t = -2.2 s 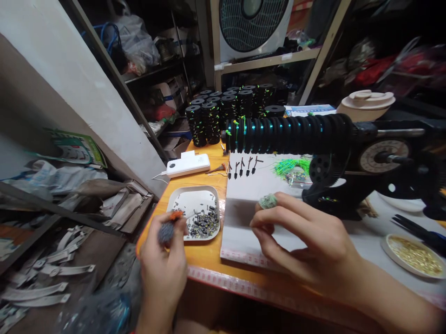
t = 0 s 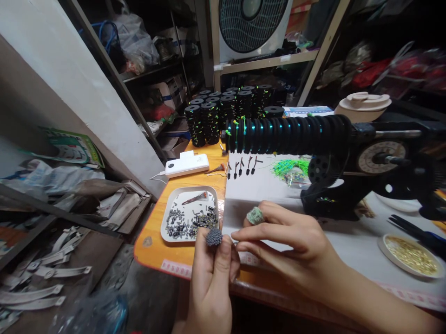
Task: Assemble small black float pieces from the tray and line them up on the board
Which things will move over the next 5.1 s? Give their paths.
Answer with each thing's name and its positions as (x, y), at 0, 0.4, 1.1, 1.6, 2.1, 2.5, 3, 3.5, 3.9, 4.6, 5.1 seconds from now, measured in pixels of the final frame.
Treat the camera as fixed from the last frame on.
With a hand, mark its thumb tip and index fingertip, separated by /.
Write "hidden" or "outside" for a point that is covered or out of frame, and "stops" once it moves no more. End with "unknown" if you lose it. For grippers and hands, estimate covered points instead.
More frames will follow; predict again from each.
gray bunch of rubber stopper beads: (214, 238) (157, 272) (206, 208) (203, 206) (197, 226) (198, 228) (199, 228) (201, 241) (202, 243) (193, 290) (215, 234)
left hand: (223, 238)/(223, 242) (179, 262)/(194, 269) (208, 211)/(211, 219) (212, 217)/(213, 221) (230, 229)/(226, 232) (237, 232)/(224, 238) (237, 233)/(227, 240) (242, 242)/(232, 233) (233, 237)/(233, 246) (236, 257)/(222, 232) (230, 235)/(232, 225)
right hand: (247, 238)/(234, 240) (249, 252)/(244, 259) (252, 230)/(243, 236) (250, 230)/(243, 236) (249, 240)/(253, 249) (254, 247)/(264, 259) (254, 249)/(266, 258) (247, 239)/(242, 246) (257, 241)/(248, 244) (266, 222)/(248, 210) (260, 238)/(253, 246)

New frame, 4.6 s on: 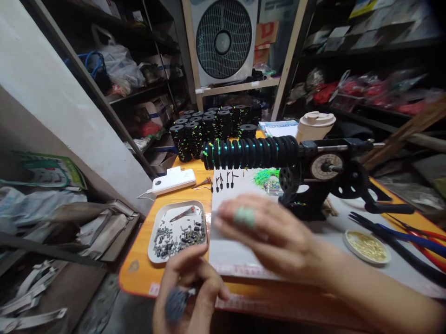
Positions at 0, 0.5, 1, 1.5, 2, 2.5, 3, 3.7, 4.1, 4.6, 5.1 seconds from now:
gray bunch of rubber stopper beads: (176, 304) (200, 248) (219, 238) (224, 239) (200, 242) (206, 246) (209, 249) (159, 257) (165, 207) (189, 224) (203, 258)
orange bunch of stopper beads on wires: (185, 212) (185, 212) (185, 212) (185, 212) (185, 212) (185, 212) (185, 212) (185, 212) (185, 212) (209, 221) (224, 239)
left hand: (216, 267)/(203, 245) (214, 247)/(216, 238) (230, 240)/(239, 246) (231, 243)/(232, 241) (210, 245)/(216, 257) (210, 246)/(216, 262) (209, 249)/(213, 268) (182, 248)/(182, 257) (176, 216)/(175, 216) (204, 221)/(204, 225) (224, 241)/(221, 244)
right hand: (240, 231)/(223, 222) (238, 247)/(232, 255) (233, 232)/(229, 238) (236, 242)/(237, 249) (241, 231)/(238, 238) (243, 229)/(244, 238) (246, 235)/(239, 241) (244, 245)/(237, 254) (237, 251)/(233, 260) (235, 239)/(228, 243) (237, 239)/(232, 243)

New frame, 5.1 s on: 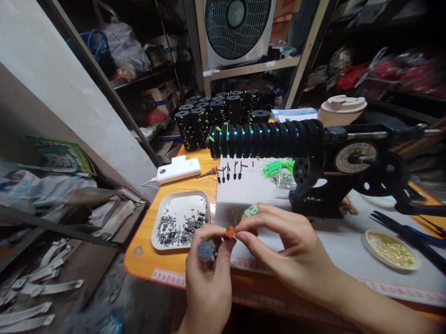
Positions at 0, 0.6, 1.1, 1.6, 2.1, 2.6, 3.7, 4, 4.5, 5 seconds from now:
gray bunch of rubber stopper beads: (206, 250) (183, 243) (189, 245) (156, 232) (180, 212) (228, 239) (197, 245) (202, 243) (204, 234) (205, 232)
orange bunch of stopper beads on wires: (229, 232) (201, 236) (208, 238) (173, 220) (187, 206) stops
left hand: (229, 235)/(225, 237) (212, 239)/(213, 244) (220, 239)/(220, 244) (177, 222)/(176, 222) (186, 215)/(189, 217) (237, 238)/(240, 239) (210, 241)/(213, 257) (213, 241)/(214, 254) (218, 237)/(220, 247) (217, 235)/(221, 246)
right hand: (243, 233)/(238, 238) (243, 237)/(234, 242) (243, 240)/(233, 244) (252, 231)/(246, 238) (243, 233)/(236, 238) (243, 234)/(238, 241) (240, 242)/(233, 250) (239, 245)/(235, 252) (241, 241)/(238, 248) (243, 238)/(239, 245)

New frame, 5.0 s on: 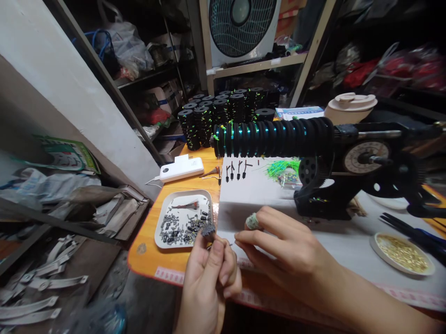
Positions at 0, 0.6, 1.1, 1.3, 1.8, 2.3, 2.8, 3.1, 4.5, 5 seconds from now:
gray bunch of rubber stopper beads: (208, 232) (214, 230) (161, 253) (202, 244) (227, 239) (212, 241) (210, 248) (210, 249) (184, 268) (168, 292)
left hand: (221, 235)/(224, 246) (231, 236)/(225, 240) (181, 240)/(192, 266) (208, 240)/(213, 240) (232, 244)/(228, 237) (225, 240)/(227, 251) (219, 243)/(223, 265) (218, 244)/(224, 266) (202, 255)/(207, 262) unknown
right hand: (247, 238)/(243, 246) (247, 241)/(239, 243) (256, 235)/(250, 247) (261, 235)/(259, 246) (248, 235)/(239, 239) (248, 236)/(241, 241) (246, 243)/(238, 250) (246, 246)/(239, 254) (250, 242)/(239, 246) (252, 264)/(232, 260)

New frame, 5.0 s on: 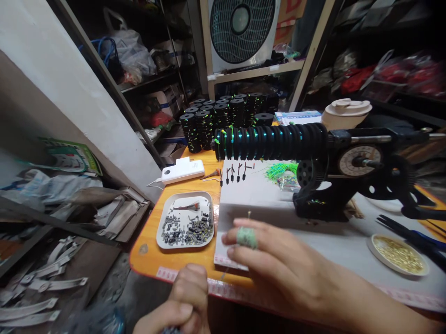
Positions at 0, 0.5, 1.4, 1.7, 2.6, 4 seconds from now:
gray bunch of rubber stopper beads: (171, 287) (155, 311) (182, 212) (194, 234) (202, 243) (199, 242)
small black float piece: hidden hidden (212, 223) (224, 245) (237, 252) (237, 253)
right hand: (252, 261)/(233, 257) (254, 242)/(240, 242) (255, 249)/(251, 261) (262, 261)/(263, 275) (261, 266)/(275, 275) (263, 267)/(279, 279)

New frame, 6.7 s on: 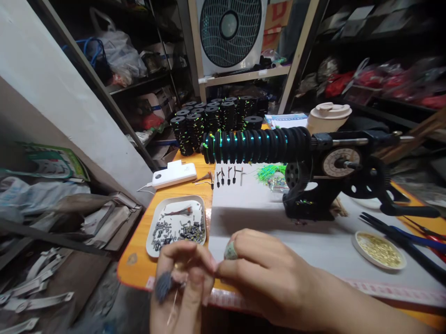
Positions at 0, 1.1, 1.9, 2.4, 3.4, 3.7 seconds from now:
gray bunch of rubber stopper beads: (164, 286) (196, 244) (207, 243) (172, 266) (165, 273) (176, 267)
left hand: (195, 261)/(196, 254) (211, 248)/(216, 259) (221, 249)/(211, 244) (194, 249)/(196, 260) (201, 254)/(204, 259) (192, 239)/(209, 233)
right hand: (231, 277)/(224, 283) (238, 239)/(227, 244) (235, 254)/(223, 254) (247, 230)/(242, 238) (267, 186)/(260, 175) (257, 196)/(254, 207)

